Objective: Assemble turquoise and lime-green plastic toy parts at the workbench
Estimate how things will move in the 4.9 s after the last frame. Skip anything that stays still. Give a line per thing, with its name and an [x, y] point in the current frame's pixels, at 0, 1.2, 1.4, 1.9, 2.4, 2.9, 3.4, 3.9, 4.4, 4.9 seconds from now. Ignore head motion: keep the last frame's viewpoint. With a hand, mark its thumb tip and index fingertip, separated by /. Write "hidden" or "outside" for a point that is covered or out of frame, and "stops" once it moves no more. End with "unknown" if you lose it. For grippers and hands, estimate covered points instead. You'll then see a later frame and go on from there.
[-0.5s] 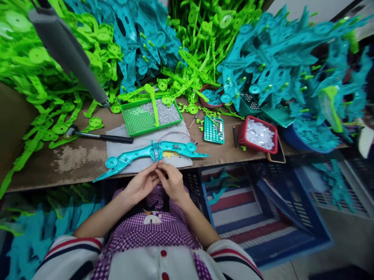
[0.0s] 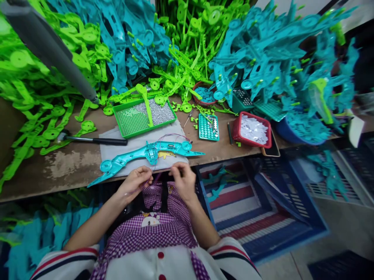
left hand: [152, 172]/[150, 173] [153, 178]/[150, 175] [146, 167]/[143, 170] [140, 161]/[138, 159] [139, 153]/[139, 160] [144, 157]/[144, 159] [146, 157]/[145, 158] [144, 164]/[144, 165] [144, 153]/[143, 156] [135, 155]/[135, 156]
right hand: [173, 167]/[172, 168] [147, 182]/[142, 176] [152, 172]/[152, 174] [162, 148]/[162, 149] [167, 151]/[167, 152] [162, 154]/[162, 156] [157, 154]/[156, 156] [153, 151]/[154, 155] stops

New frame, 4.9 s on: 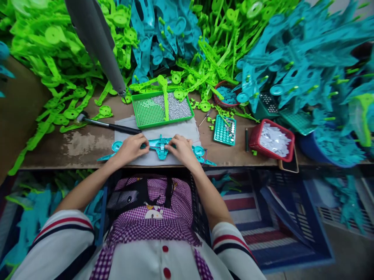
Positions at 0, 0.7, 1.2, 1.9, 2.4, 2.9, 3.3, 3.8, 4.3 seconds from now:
left hand: [148, 147]/[148, 148] [143, 149]/[141, 149] [129, 130]/[125, 133] [111, 136]/[110, 137] [85, 135]/[78, 139] [94, 149]/[100, 151] [93, 146]/[97, 146] [93, 147]/[100, 146] [77, 135]/[77, 128]
right hand: [164, 146]/[166, 148] [164, 146]/[166, 148] [196, 161]/[199, 159] [184, 142]/[184, 142] [172, 142]/[172, 138] [177, 154]/[180, 152] [171, 157]/[172, 160] [188, 135]/[188, 135] [117, 128]/[118, 125]

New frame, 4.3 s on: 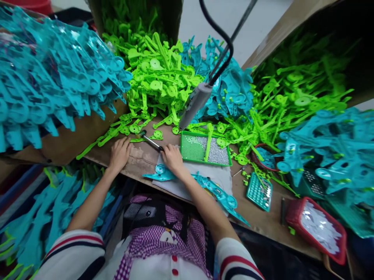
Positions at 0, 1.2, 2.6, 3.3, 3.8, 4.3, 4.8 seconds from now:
lime-green plastic arm with round end: hidden [146, 141] [152, 158] [150, 159] [152, 163] [150, 163] [150, 158]
small hammer with black handle: [157, 145] [168, 144] stops
left hand: [131, 145]/[132, 139] [129, 146]/[123, 136] [152, 182]/[152, 181] [153, 184]/[155, 182] [163, 192]/[166, 193] [155, 181]/[158, 182] [154, 173]/[159, 173]
right hand: [163, 151]/[162, 148] [165, 153]/[160, 149] [167, 168]/[166, 168] [168, 170]/[167, 168] [163, 183]/[159, 173] [173, 175]/[173, 178] [154, 170]/[152, 154]

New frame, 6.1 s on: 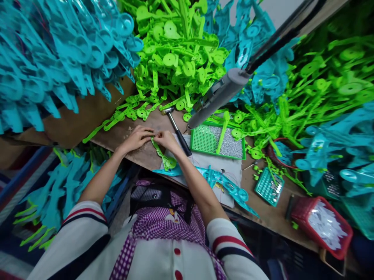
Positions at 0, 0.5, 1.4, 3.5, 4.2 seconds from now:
lime-green plastic arm with round end: [160, 152] [160, 153] [158, 154] [153, 147] [153, 148]
right hand: [154, 139]/[155, 142] [153, 140]/[156, 142] [149, 141]/[153, 141] [153, 147]/[152, 146] [155, 152]/[153, 154]

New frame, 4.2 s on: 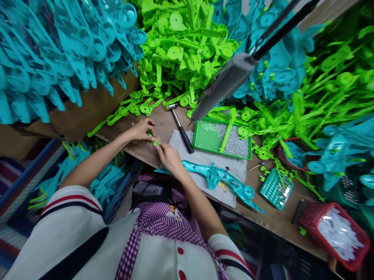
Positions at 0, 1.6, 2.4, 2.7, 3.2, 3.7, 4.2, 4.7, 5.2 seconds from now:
lime-green plastic arm with round end: [155, 144] [160, 150] [164, 153] [162, 154] [161, 157] [160, 153] stops
left hand: [154, 141]/[153, 137] [155, 141]/[152, 136] [153, 141]/[153, 137] [152, 142]/[153, 138] [156, 145]/[158, 141] [166, 156]/[166, 157] [164, 158]/[164, 158] [137, 152]/[134, 149] [164, 154]/[166, 154]
right hand: [157, 148]/[156, 150] [163, 154]/[165, 154] [166, 151]/[169, 151] [165, 161]/[167, 160] [168, 164]/[167, 162] [170, 162]/[167, 161] stops

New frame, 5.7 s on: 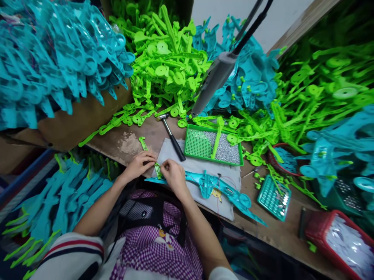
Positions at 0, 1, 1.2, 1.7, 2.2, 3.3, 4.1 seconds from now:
left hand: [154, 162]/[157, 163] [154, 162]/[156, 163] [154, 163]/[157, 162] [151, 167]/[170, 168] [154, 168]/[174, 170] stops
right hand: [162, 165]/[161, 166] [170, 170]/[170, 170] [171, 171]/[171, 171] [173, 171]/[171, 172] [181, 174]/[179, 175] [179, 172]/[178, 173] [193, 174]/[190, 177]

